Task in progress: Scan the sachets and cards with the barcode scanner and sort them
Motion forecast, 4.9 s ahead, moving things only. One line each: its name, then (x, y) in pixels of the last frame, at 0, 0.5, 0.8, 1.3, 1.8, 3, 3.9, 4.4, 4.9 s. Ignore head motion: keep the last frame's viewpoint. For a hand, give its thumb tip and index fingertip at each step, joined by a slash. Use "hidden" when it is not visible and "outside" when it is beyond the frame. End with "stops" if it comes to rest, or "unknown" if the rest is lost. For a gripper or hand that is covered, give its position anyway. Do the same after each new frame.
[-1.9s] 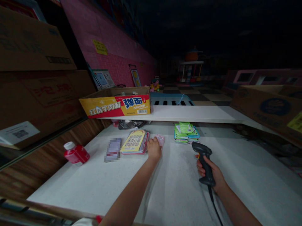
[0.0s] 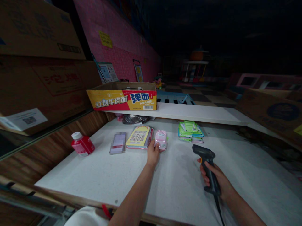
black barcode scanner: (209, 166) (214, 162) (213, 162) (213, 161) (213, 160) (214, 162) (192, 173) (205, 167) (215, 163)
pink sachet: (160, 139) (172, 138) (186, 127) (188, 124) stops
green sachet: (164, 137) (164, 137) (164, 137) (164, 137) (164, 137) (166, 141) (158, 141) (160, 142) (167, 146)
left hand: (160, 142)/(159, 143) (172, 142)/(166, 138) (185, 129)/(180, 130) (189, 124)/(185, 127) (188, 131)/(184, 130) (163, 145)/(160, 136) (156, 144)/(155, 143) (157, 143)/(157, 142) (163, 143)/(160, 142)
right hand: (203, 161)/(199, 161) (211, 157)/(206, 159) (211, 156)/(205, 158) (211, 155)/(205, 157) (211, 155)/(206, 157) (211, 157)/(207, 159) (183, 171)/(184, 172) (199, 163)/(196, 164) (213, 157)/(208, 157)

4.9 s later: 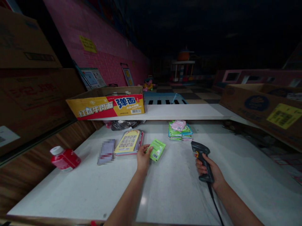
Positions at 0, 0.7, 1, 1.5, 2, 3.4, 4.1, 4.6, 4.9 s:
black barcode scanner: (203, 159) (202, 158) (203, 158) (202, 158) (202, 158) (201, 164) (181, 173) (179, 179) (182, 180)
green sachet: (156, 149) (178, 125) (177, 123) (178, 124) stops
yellow sticker card: (128, 142) (128, 142) (128, 142) (128, 142) (128, 142) (123, 146) (144, 139) stops
left hand: (153, 147)/(151, 146) (174, 125)/(169, 126) (172, 122)/(169, 124) (173, 126)/(172, 126) (170, 129)/(171, 128) (120, 156)/(114, 155) (146, 151)/(143, 149) (145, 155)/(144, 151) (144, 156)/(144, 151)
right hand: (201, 154)/(197, 155) (200, 153)/(195, 155) (200, 153)/(195, 154) (200, 153)/(195, 155) (200, 153)/(196, 155) (196, 161)/(196, 160) (172, 176)/(175, 170) (169, 179)/(172, 180) (171, 180)/(174, 180)

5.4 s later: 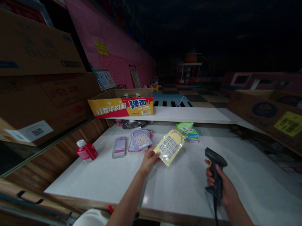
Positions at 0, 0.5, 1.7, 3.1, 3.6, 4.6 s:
black barcode scanner: (216, 169) (218, 169) (219, 171) (177, 179) (178, 180) (167, 170)
yellow sticker card: (169, 147) (180, 154) (177, 150) stops
left hand: (161, 153)/(160, 151) (175, 163)/(176, 159) (136, 150)/(129, 148) (141, 158)/(142, 155) stops
right hand: (213, 165)/(206, 162) (216, 164)/(212, 163) (216, 167)/(212, 166) (168, 178)/(172, 180) (169, 180)/(173, 181) (158, 168)/(162, 172)

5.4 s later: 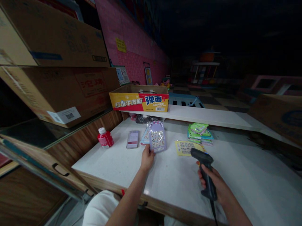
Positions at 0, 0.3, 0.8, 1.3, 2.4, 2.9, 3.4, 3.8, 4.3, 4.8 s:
black barcode scanner: (206, 169) (226, 169) (224, 167) (224, 166) (225, 169) (222, 170) (192, 174) (187, 177) (187, 176) (180, 170)
purple sticker card: (158, 136) (164, 137) (186, 148) (190, 149) stops
blue sticker card: (145, 136) (145, 136) (145, 136) (145, 136) (149, 136) (152, 134) (163, 137) (162, 137) (162, 136) (164, 138)
left hand: (154, 150)/(153, 148) (157, 146)/(156, 145) (174, 139)/(173, 142) (187, 159)/(188, 152) (145, 140)/(138, 136) (151, 141)/(149, 139) (160, 145)/(159, 143) stops
right hand: (200, 164)/(198, 163) (225, 165)/(221, 163) (223, 163)/(219, 162) (223, 162)/(219, 162) (222, 167)/(219, 164) (218, 166)/(214, 164) (184, 171)/(185, 172) (179, 173)/(181, 178) (178, 172)/(180, 178) (173, 165)/(176, 172)

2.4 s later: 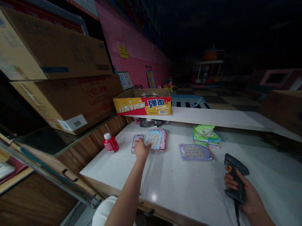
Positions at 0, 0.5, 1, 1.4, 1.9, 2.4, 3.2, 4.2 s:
black barcode scanner: (236, 175) (233, 175) (200, 181) (195, 184) (195, 183) (187, 176) (248, 176) (247, 175)
blue sticker card: (154, 139) (157, 137) (168, 140) (167, 140) (167, 140) (169, 141) (174, 145) (197, 152)
left hand: (150, 144)/(143, 141) (155, 145)/(153, 143) (165, 149)/(164, 147) stops
right hand: (232, 173)/(230, 169) (228, 171)/(224, 169) (191, 178)/(192, 178) (185, 179)/(188, 185) (185, 179)/(187, 184) (179, 171)/(182, 179) (246, 172)/(242, 170) (244, 169)/(239, 168)

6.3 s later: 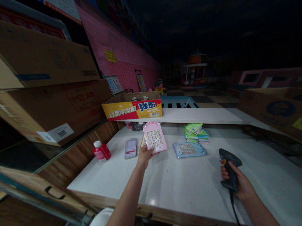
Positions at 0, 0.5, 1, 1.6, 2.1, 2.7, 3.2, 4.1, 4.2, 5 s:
black barcode scanner: (230, 168) (199, 174) (186, 184) (186, 184) (184, 179) (219, 156) (223, 158) stops
pink sticker card: (155, 138) (162, 142) (160, 141) (160, 141) (160, 141) (165, 141) (186, 150) (190, 149) (192, 148) (194, 148)
left hand: (155, 147)/(153, 145) (159, 152)/(158, 151) (158, 152)/(158, 150) (158, 153)/(158, 149) (159, 152)/(157, 150) (162, 151)/(161, 149) (176, 141)/(174, 144) (190, 159)/(188, 148) (193, 160)/(185, 142) (190, 159)/(191, 145)
right hand: (225, 163)/(222, 161) (192, 171)/(192, 168) (175, 179)/(178, 182) (174, 180)/(178, 183) (175, 172)/(177, 174) (219, 151)/(211, 152) (224, 151)/(217, 151) stops

